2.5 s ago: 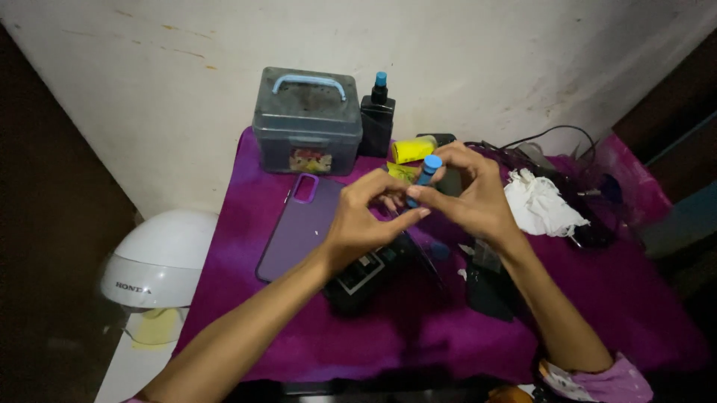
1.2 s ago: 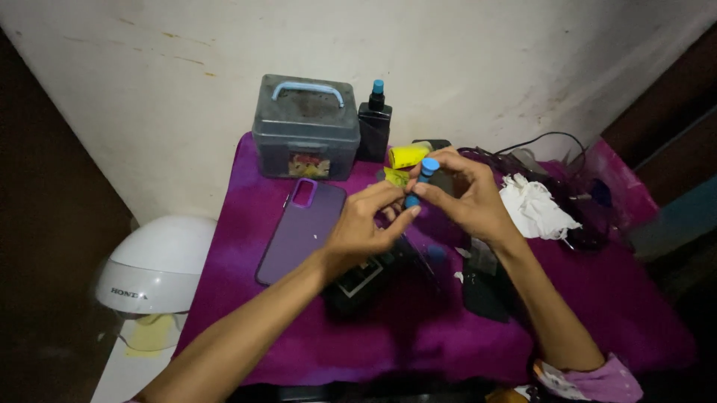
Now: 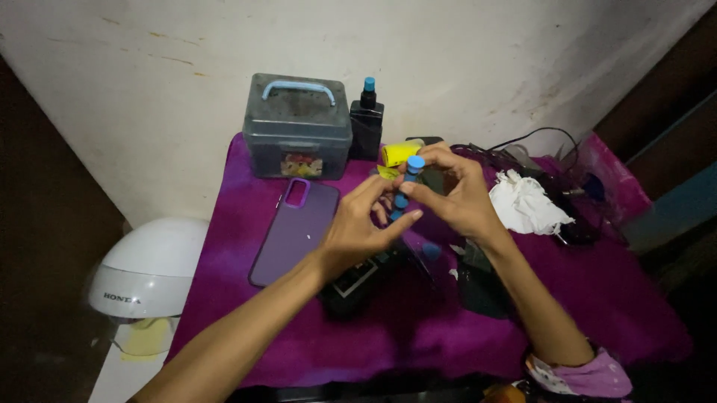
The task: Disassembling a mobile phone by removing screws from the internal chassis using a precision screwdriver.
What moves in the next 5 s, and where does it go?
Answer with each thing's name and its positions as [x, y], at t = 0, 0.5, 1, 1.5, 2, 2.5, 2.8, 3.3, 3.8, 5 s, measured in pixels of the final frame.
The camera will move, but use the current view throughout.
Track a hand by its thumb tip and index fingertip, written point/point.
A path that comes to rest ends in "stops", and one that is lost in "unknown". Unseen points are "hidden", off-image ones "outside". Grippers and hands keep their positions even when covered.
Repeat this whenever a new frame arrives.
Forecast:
right hand: [397, 191]/[406, 173] [397, 188]/[418, 175] [407, 191]/[407, 172] [399, 187]/[409, 173] [398, 185]/[410, 170] [408, 190]/[416, 166] [404, 190]/[409, 172] [397, 192]/[413, 180] [400, 187]/[401, 175] [404, 199]/[420, 186]

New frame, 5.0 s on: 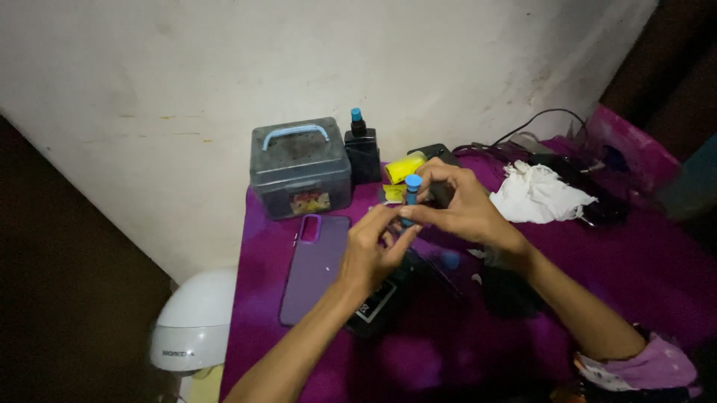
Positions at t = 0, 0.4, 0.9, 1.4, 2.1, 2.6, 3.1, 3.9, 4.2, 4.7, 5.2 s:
blue precision screwdriver: [410, 206] [412, 203] [518, 151] [537, 215] [526, 226] [529, 229] [525, 232] [557, 220] [562, 218] [563, 214] [568, 214]
left hand: [417, 229]/[407, 210] [419, 232]/[408, 214] [406, 227]/[409, 213] [431, 269]/[441, 275] [455, 283]/[446, 281] [457, 285]/[460, 281] [465, 287]/[456, 284] [499, 287]/[489, 277] [496, 278]/[492, 273] [490, 273]/[486, 271] [494, 280]/[489, 277]
right hand: [404, 214]/[418, 199] [401, 205]/[410, 187] [518, 137]/[520, 137] [544, 204]/[545, 202] [527, 219]/[531, 215] [530, 221]/[533, 218] [526, 223]/[525, 213] [571, 208]/[564, 197] [572, 204]/[568, 195] [581, 202]/[576, 193] [585, 203]/[581, 195]

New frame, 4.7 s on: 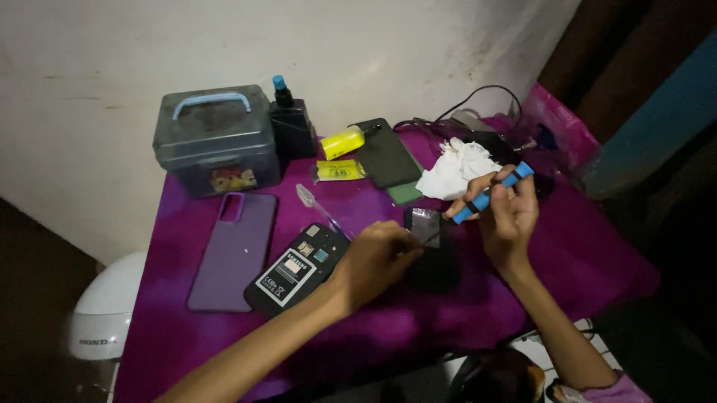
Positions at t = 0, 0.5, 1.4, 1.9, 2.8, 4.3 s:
blue precision screwdriver: [487, 196] [492, 196] [503, 198] [496, 208] [490, 210] [497, 215]
left hand: [419, 255]/[415, 252] [422, 261]/[418, 258] [419, 240]/[420, 236] [415, 242]/[419, 239] stops
right hand: [504, 184]/[501, 175] [507, 185]/[505, 177] [523, 187]/[520, 179] [508, 201]/[511, 190] [500, 205]/[505, 197] [497, 219]/[512, 200]

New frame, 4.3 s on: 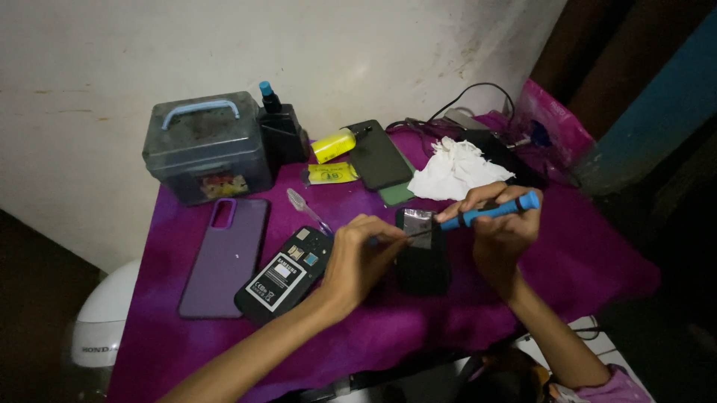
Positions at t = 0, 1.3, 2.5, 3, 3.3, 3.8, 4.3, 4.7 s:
blue precision screwdriver: [485, 213] [487, 215] [480, 218] [484, 216] [491, 211] [468, 183] [414, 172] [382, 175]
left hand: [404, 244]/[406, 240] [402, 237]/[406, 235] [402, 237]/[403, 231] [401, 240]/[402, 233] [403, 241]/[397, 212] [330, 234]/[306, 231] [320, 280]/[311, 239] [321, 268]/[325, 241]
right hand: [485, 217]/[501, 197] [484, 217]/[508, 201] [481, 224]/[486, 213] [491, 216]/[496, 206] [504, 211]/[505, 200] [473, 172]/[475, 169] [419, 159]/[423, 156] [386, 165]/[393, 160]

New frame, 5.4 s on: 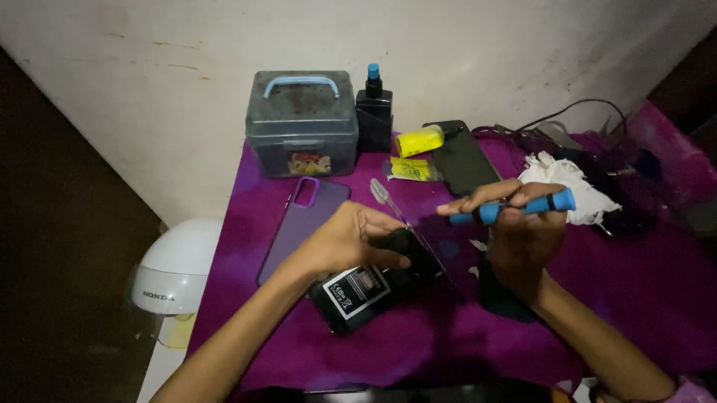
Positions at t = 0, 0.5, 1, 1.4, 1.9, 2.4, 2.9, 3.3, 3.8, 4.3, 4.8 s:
blue precision screwdriver: [506, 209] [498, 219] [497, 220] [493, 224] [472, 218] [530, 178] [539, 175] [527, 161] [513, 161] [503, 172] [493, 161]
black phone with exposed battery: [370, 281] [371, 280] [371, 281] [371, 280] [374, 280] [433, 274] [463, 262] [436, 254] [435, 252] [432, 252] [426, 246]
left hand: [409, 266]/[418, 231] [405, 264]/[412, 233] [404, 262]/[410, 232] [405, 263]/[409, 232] [408, 240]/[408, 230] [461, 224]/[459, 219] [489, 224]/[485, 220] [458, 213]/[455, 206] [461, 216]/[456, 206] [457, 218]/[453, 209] [444, 208]/[442, 202]
right hand: [508, 207]/[517, 200] [497, 216]/[504, 208] [484, 210]/[487, 214] [509, 220]/[496, 213] [449, 231]/[470, 216] [516, 188]/[509, 165] [513, 186]/[527, 159] [521, 166]/[498, 149] [495, 173]/[487, 153] [499, 182]/[490, 162] [479, 179]/[484, 153]

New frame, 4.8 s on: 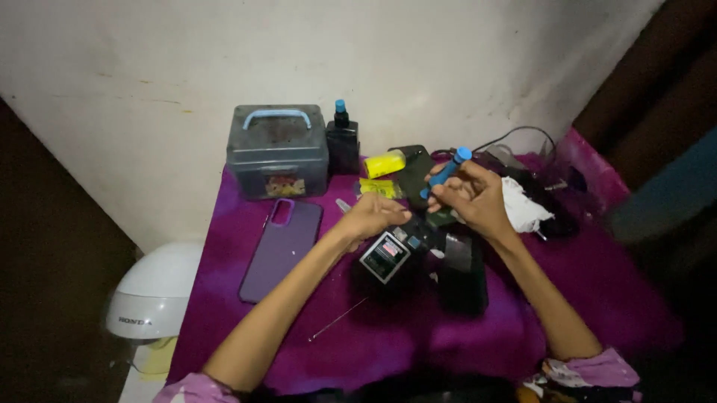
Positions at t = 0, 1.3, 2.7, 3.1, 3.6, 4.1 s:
blue precision screwdriver: [443, 176] [430, 159] [429, 172] [433, 173] [433, 167] [435, 164]
black phone with exposed battery: [393, 252] [380, 236] [386, 247] stops
left hand: [408, 218]/[406, 214] [414, 222]/[412, 208] [421, 204]/[413, 196] [425, 200]/[417, 197] [424, 190]/[422, 183] [423, 192]/[421, 185]
right hand: [433, 191]/[436, 169] [422, 171]/[428, 158] [423, 184]/[435, 176] [422, 177]/[423, 164] [426, 177]/[423, 163] [431, 172]/[433, 154]

